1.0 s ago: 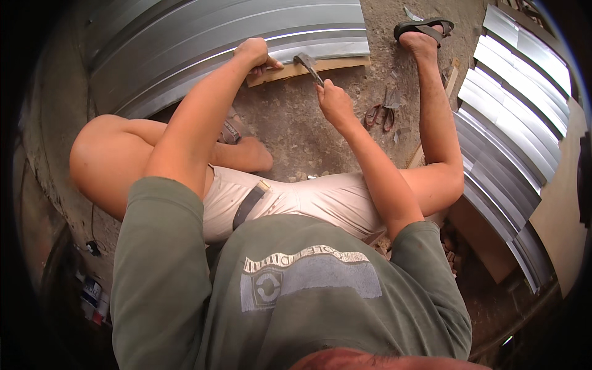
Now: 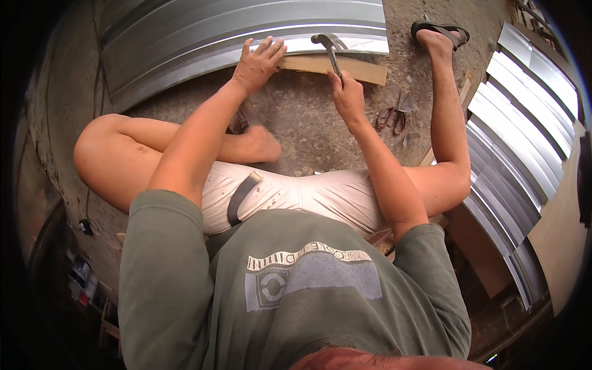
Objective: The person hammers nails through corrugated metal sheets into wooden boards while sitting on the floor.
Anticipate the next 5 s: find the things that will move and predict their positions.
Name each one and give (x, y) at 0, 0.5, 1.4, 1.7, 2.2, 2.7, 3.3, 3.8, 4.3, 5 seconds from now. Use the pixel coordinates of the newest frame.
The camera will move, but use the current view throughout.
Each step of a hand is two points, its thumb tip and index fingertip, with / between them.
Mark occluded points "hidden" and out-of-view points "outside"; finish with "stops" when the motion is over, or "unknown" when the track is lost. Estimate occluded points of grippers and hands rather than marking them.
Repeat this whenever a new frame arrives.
claw hammer: (335, 65) (387, 86) (372, 69) (373, 69) (370, 67) (369, 68) (371, 72) (309, 76) (325, 73) (326, 72)
wooden board: (328, 67) (328, 67) (312, 59) (312, 58) (304, 58) stops
left hand: (275, 70)/(284, 44) (207, 47)/(193, 70) (264, 68)/(270, 49) (261, 67)/(269, 49) (246, 72)/(219, 67) (247, 67)/(237, 70) (265, 86)/(269, 55) unknown
right hand: (329, 73)/(339, 85) (382, 66)/(378, 76) (375, 53)/(368, 60) (377, 53)/(370, 54) (373, 50)/(367, 48) (372, 50)/(366, 49) (368, 55)/(364, 61) (307, 78)/(318, 85) (321, 75)/(331, 83) (322, 75)/(333, 82)

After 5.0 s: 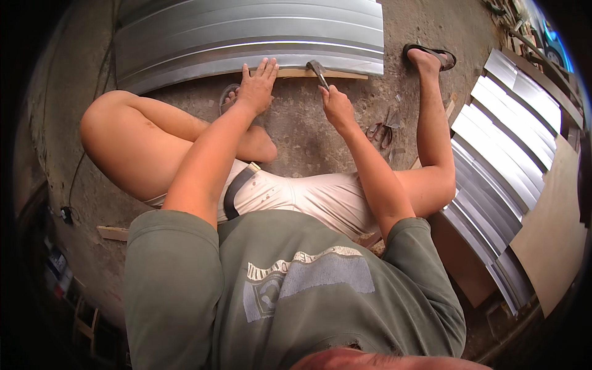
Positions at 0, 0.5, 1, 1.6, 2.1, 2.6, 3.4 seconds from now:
claw hammer: (325, 84) (308, 76) (317, 75) (314, 77) (306, 80) (304, 74) (318, 76)
right hand: (321, 86)/(329, 95) (303, 79)/(312, 88) (310, 81)/(319, 90) (310, 80)/(317, 89) (302, 81)/(312, 90) (297, 78)/(306, 85) (314, 82)/(322, 92)

